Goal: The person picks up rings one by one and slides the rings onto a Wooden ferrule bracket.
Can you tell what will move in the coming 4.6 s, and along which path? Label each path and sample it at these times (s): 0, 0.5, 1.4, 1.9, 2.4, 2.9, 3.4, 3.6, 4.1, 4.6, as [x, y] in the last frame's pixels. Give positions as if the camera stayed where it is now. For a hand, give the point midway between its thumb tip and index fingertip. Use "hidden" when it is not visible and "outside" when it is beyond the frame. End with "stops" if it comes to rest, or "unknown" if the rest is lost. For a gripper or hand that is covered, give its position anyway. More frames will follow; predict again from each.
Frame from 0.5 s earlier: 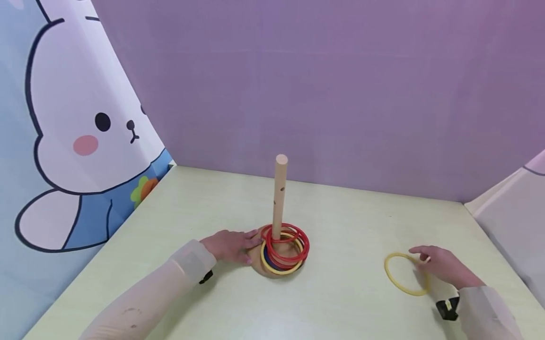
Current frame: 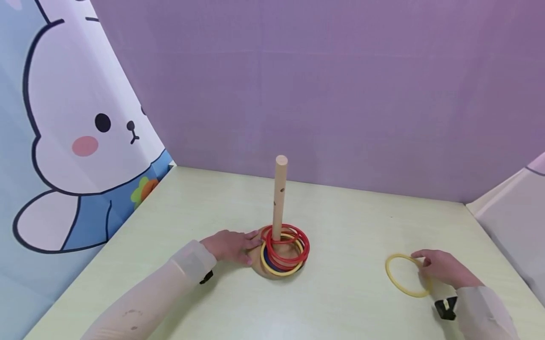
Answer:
yellow plastic ring: [408, 275] [407, 277] [393, 276] [378, 271] [365, 259] [361, 247] [361, 222] [358, 221] [345, 215] [321, 208]
right hand: [415, 264] [416, 266] [406, 268] [390, 262] [377, 249] [375, 236] [375, 212] [373, 210] [360, 204] [337, 194]

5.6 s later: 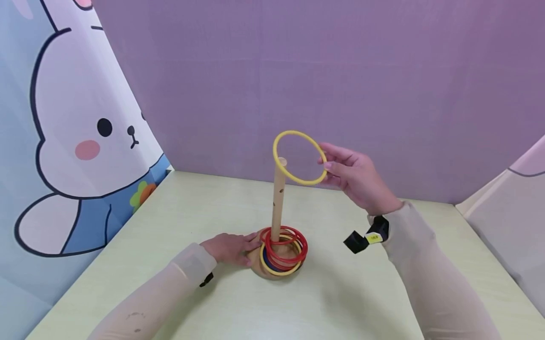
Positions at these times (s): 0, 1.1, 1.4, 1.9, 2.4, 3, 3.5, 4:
yellow plastic ring: [301, 158] [288, 172] [287, 182] [283, 194] [284, 200] [284, 219] [283, 231] [283, 239]
right hand: [319, 155] [309, 168] [306, 178] [301, 188] [302, 194] [300, 213] [298, 224] [296, 229]

